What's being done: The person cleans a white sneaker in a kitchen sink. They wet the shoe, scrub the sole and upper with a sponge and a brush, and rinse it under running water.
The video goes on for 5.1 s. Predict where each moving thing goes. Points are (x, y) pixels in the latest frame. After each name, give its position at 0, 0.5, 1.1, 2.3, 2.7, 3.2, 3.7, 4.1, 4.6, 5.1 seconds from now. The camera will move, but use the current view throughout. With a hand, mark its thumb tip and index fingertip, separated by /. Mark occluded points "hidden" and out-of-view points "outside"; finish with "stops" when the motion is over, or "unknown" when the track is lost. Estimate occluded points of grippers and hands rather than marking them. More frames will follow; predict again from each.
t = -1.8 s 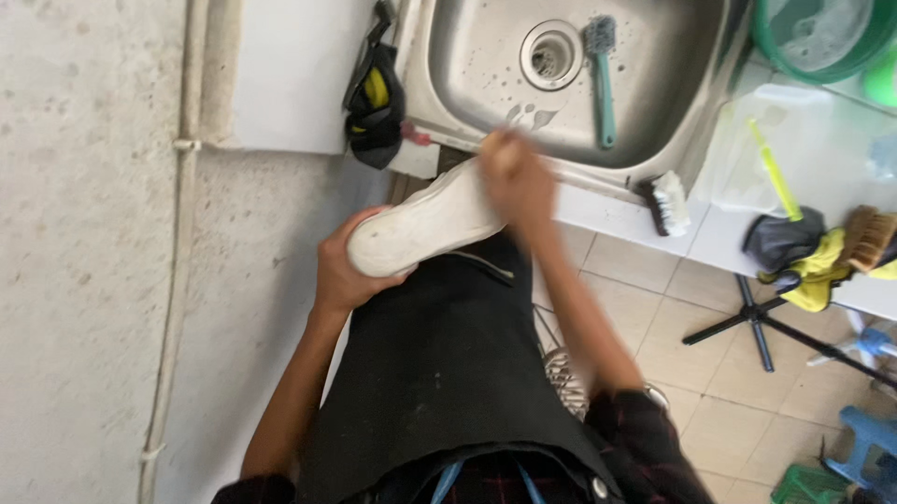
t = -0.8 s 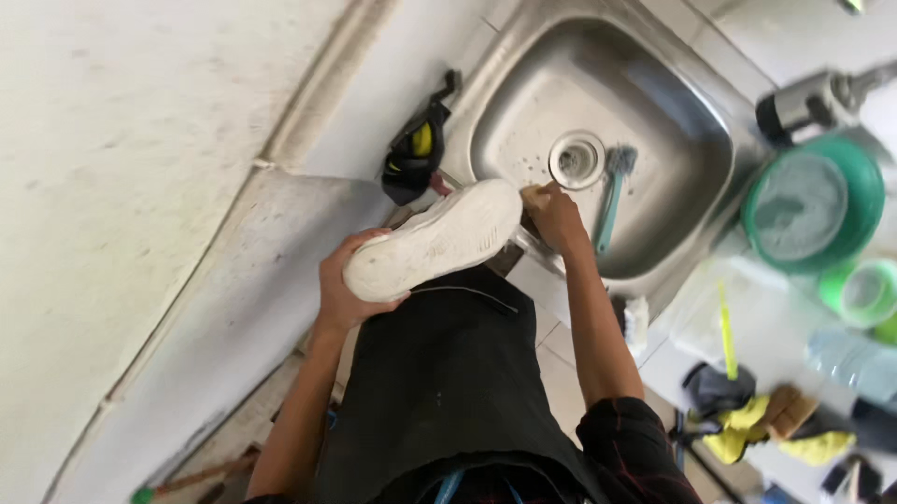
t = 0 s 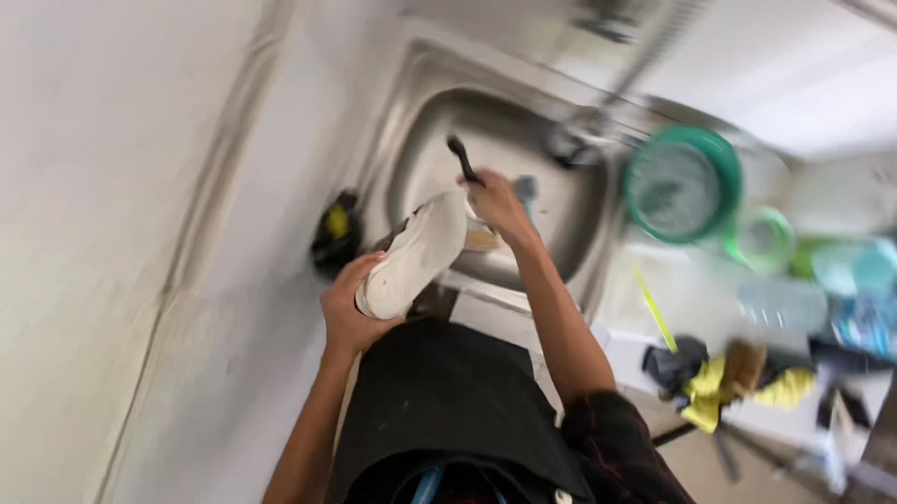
white sneaker: (415, 255) (556, 243) (559, 231) (387, 307) (386, 317) (389, 310) (393, 303) (386, 318) (391, 309) (376, 307)
thin black-handled brush: (465, 162) (654, 237) (651, 192) (405, 252) (429, 268) (434, 255) (448, 304) (443, 280) (451, 307) (432, 289)
left hand: (412, 318)/(381, 269) (532, 283)/(544, 231) (544, 269)/(545, 215) (399, 345)/(378, 286) (393, 360)/(379, 298) (390, 353)/(378, 302) (378, 354)/(373, 295) (387, 358)/(375, 302) (377, 357)/(367, 300) (362, 353)/(354, 297)
right hand: (470, 190)/(461, 192) (642, 251)/(645, 242) (652, 206)/(643, 208) (378, 253)/(400, 277) (406, 274)/(425, 272) (410, 260)/(428, 266) (419, 301)/(429, 324) (423, 268)/(426, 292) (428, 295)/(429, 319) (416, 278)/(423, 300)

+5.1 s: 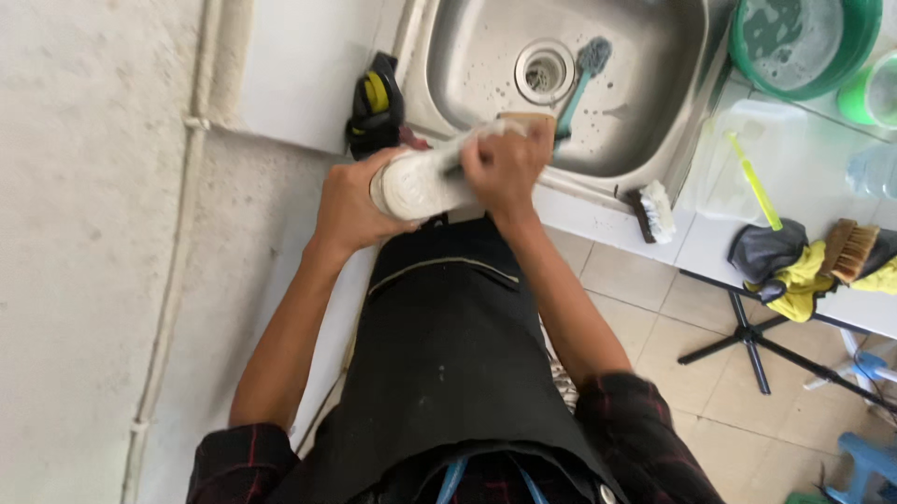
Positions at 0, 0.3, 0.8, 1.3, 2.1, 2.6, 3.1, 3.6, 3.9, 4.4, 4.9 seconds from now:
white sneaker: (437, 176) (444, 177) (445, 174) (453, 182) (457, 190) (451, 192) (458, 189) (457, 198) (454, 193) (453, 193) (441, 199)
thin black-handled brush: (502, 154) (536, 144) (479, 161) (482, 189) (496, 224) (498, 174) (508, 198) (506, 216) (510, 191) (518, 207) (517, 157)
left hand: (423, 232)/(410, 165) (424, 236)/(414, 165) (429, 231)/(415, 162) (437, 240)/(421, 174) (431, 245)/(425, 190) (433, 239)/(422, 190) (426, 242)/(412, 193) (425, 246)/(415, 200) (426, 246)/(414, 197) (422, 239)/(412, 193) (416, 239)/(409, 202)
right hand: (480, 144)/(488, 172) (516, 129)/(519, 166) (476, 173)/(470, 153) (479, 203)/(470, 189) (490, 237)/(487, 219) (502, 186)/(495, 167) (504, 208)/(498, 195) (504, 230)/(499, 214) (511, 202)/(502, 180) (511, 220)/(511, 209) (504, 162)/(500, 143)

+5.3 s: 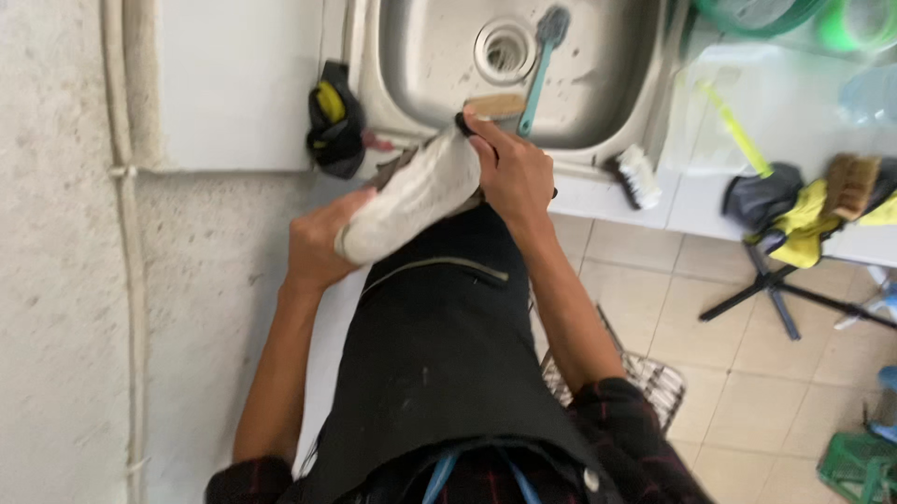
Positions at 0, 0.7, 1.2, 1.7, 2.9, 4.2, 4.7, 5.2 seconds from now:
white sneaker: (412, 196) (414, 195) (409, 199) (414, 198) (408, 182) (415, 167) (422, 167) (406, 185)
thin black-handled brush: (479, 140) (492, 138) (498, 156) (509, 158) (501, 161) (455, 208) (448, 202) (449, 154)
left hand: (388, 240)/(376, 201) (390, 244)/(377, 208) (379, 246)/(364, 217) (380, 247)/(362, 211) (391, 250)/(353, 192) (407, 234)/(369, 175) (423, 232)/(386, 183) (413, 246)/(376, 194)
right hand: (475, 144)/(468, 127) (486, 146)/(483, 128) (489, 165)/(490, 154) (504, 166)/(507, 168) (497, 177)/(492, 159) (437, 221)/(428, 211) (419, 209)/(380, 207) (441, 171)/(447, 158)

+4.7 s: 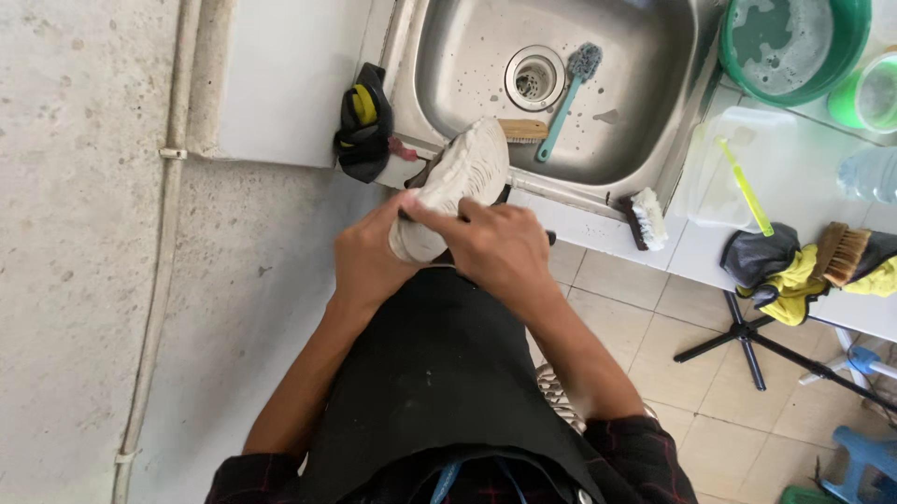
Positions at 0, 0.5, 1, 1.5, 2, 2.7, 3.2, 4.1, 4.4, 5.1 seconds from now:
white sneaker: (453, 185) (436, 200) (436, 200) (435, 200) (419, 202) (395, 226) (385, 237) (385, 240) (380, 243) (393, 247)
thin black-handled brush: (479, 224) (483, 176) (490, 208) (498, 203) (483, 252) (481, 200) (472, 193) (469, 165) (451, 187) (463, 197)
left hand: (443, 248)/(415, 195) (433, 260)/(405, 205) (429, 258)/(407, 213) (433, 260)/(405, 215) (418, 265)/(379, 220) (401, 295)/(351, 249) (393, 302)/(352, 252) (379, 304)/(347, 259) (388, 301)/(344, 254) (402, 313)/(350, 274)
right hand: (450, 227)/(411, 219) (473, 192)/(479, 180) (470, 202)/(473, 219) (478, 193)/(475, 220) (455, 241)/(460, 268) (457, 190)/(464, 209) (448, 187)/(455, 200) (447, 149)/(461, 164) (427, 187)/(434, 211) (434, 197)/(446, 214)

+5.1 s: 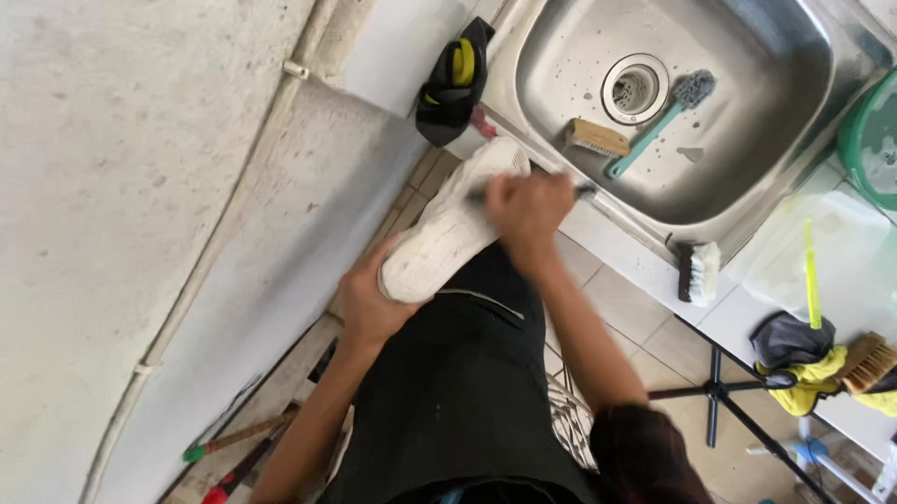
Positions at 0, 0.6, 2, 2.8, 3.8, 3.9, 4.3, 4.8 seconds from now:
white sneaker: (450, 224) (455, 221) (461, 215) (458, 236) (467, 211) (500, 183) (648, 141) (698, 110)
thin black-handled brush: (530, 193) (551, 200) (573, 185) (525, 200) (614, 163) (637, 168) (677, 170) (677, 170)
left hand: (438, 292)/(398, 238) (447, 296)/(406, 240) (440, 295)/(397, 236) (467, 290)/(424, 235) (458, 283)/(420, 215) (479, 256)/(454, 181) (608, 200)/(642, 108) (655, 158)/(713, 76)
right hand: (501, 184)/(506, 204) (526, 187)/(531, 204) (550, 170)/(553, 193) (495, 190)/(499, 221) (617, 162)/(613, 178) (642, 164)/(626, 186) (728, 99)/(705, 97) outside

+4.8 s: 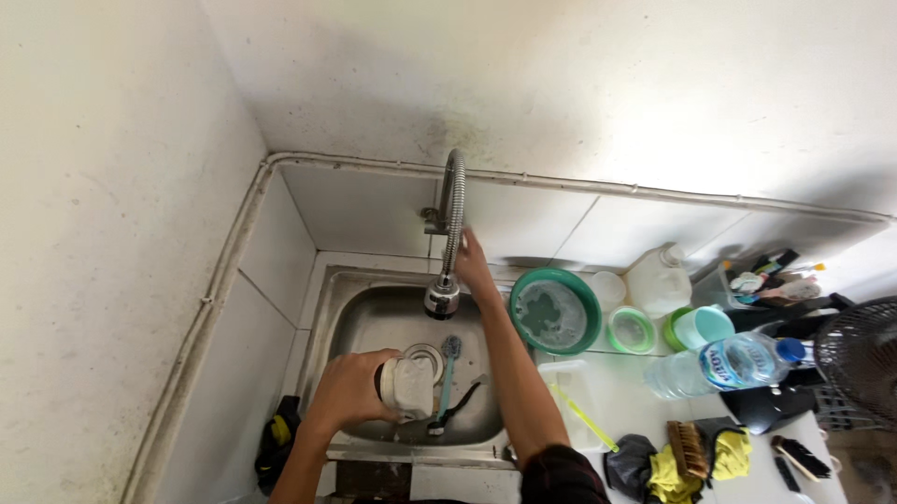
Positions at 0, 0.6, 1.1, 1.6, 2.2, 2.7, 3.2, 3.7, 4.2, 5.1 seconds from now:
white sneaker: (408, 386) (400, 367) (405, 359) (411, 359) (404, 360) (394, 369) (383, 379) (325, 404) (304, 421) (364, 438)
small light wooden scrub brush: (417, 408) (417, 408) (417, 408) (417, 408) (417, 408) (417, 408) (417, 408) (404, 414) (423, 377) (438, 338)
left hand: (402, 425)/(405, 367) (400, 381)/(402, 348) (404, 378)/(421, 327) (397, 384)/(413, 334) (391, 389)/(404, 342) (386, 400)/(397, 350) (382, 413)/(382, 363) (332, 456)/(300, 408) (311, 492)/(265, 440) (370, 486)/(360, 431)
right hand: (452, 251)/(445, 231) (427, 330)/(416, 339) (426, 340)/(411, 340) (419, 339)/(404, 341) (422, 344)/(410, 344) (422, 356)/(412, 359) (401, 348)/(390, 358) (409, 417)/(407, 406) (408, 377)/(416, 362) (469, 297)/(447, 312)

